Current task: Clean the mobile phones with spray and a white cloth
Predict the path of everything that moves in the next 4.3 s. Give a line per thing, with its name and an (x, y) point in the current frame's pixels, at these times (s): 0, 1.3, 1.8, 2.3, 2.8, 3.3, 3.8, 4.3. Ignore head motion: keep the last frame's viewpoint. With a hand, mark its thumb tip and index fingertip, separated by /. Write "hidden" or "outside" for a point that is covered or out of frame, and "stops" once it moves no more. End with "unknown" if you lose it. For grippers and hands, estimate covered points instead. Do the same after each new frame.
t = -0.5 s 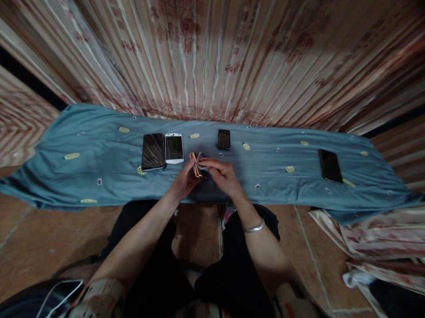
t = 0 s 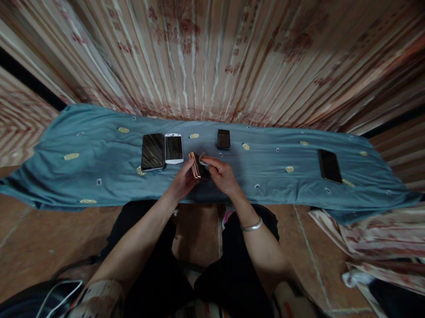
rose-gold folding phone: (196, 165) (186, 159) (185, 157) (186, 156) (184, 157) (189, 155) (198, 161) (205, 168)
small white cloth: (203, 162) (196, 160) (194, 156) (196, 157) (196, 159) (205, 164) (211, 167) (211, 159)
left hand: (194, 157)/(201, 160) (179, 149)/(192, 153) (178, 146)/(189, 148) (177, 146)/(189, 152) (175, 146)/(187, 151) (182, 146)/(190, 152) (193, 151)/(199, 155) (206, 163)/(206, 166)
right hand: (209, 168)/(196, 161) (204, 170)/(191, 164) (204, 167)/(189, 161) (205, 167)/(191, 161) (206, 167)/(193, 164) (210, 165)/(200, 164) (213, 163)/(204, 160) (216, 160)/(206, 156)

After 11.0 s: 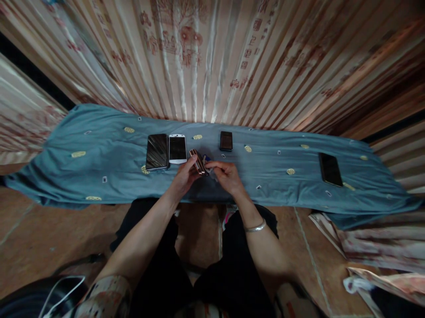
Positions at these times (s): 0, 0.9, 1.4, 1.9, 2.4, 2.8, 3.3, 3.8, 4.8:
rose-gold folding phone: (199, 163) (199, 163) (198, 162) (196, 162) (200, 164) (201, 165) (203, 163) (207, 163) (209, 161)
small white cloth: (208, 167) (208, 167) (209, 168) (208, 166) (207, 164) (207, 162) (210, 162) (216, 174) (218, 176)
right hand: (214, 169)/(202, 168) (214, 169)/(203, 169) (214, 169)/(203, 169) (214, 170)/(203, 169) (212, 168)/(202, 166) (204, 167)/(201, 162) (202, 168)/(202, 161) (209, 163)/(207, 160) (214, 159)/(214, 159)

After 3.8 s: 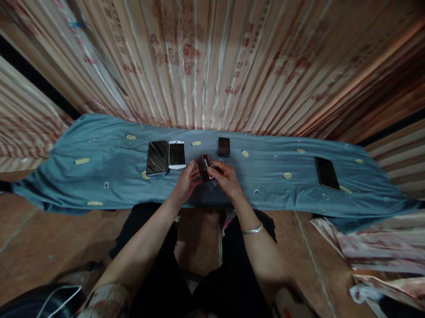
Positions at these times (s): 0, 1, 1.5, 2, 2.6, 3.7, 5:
small white cloth: (214, 178) (215, 181) (216, 181) (215, 179) (216, 176) (213, 173) (207, 162)
right hand: (207, 168)/(205, 165) (212, 164)/(212, 164) (217, 161)/(216, 164) (219, 159)/(215, 164) (213, 162)/(213, 168) (211, 164)/(209, 165) (210, 168)/(203, 162)

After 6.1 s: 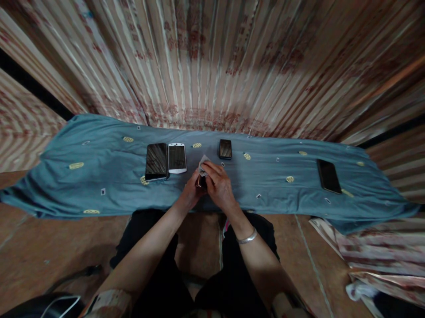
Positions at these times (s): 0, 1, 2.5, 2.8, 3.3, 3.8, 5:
rose-gold folding phone: (202, 178) (201, 174) (199, 173) stops
left hand: (202, 169)/(206, 170) (194, 164)/(204, 167) (190, 165)/(200, 165) (187, 164)/(198, 161) (188, 163)/(199, 163) (187, 162)/(198, 160) (193, 165)/(201, 165)

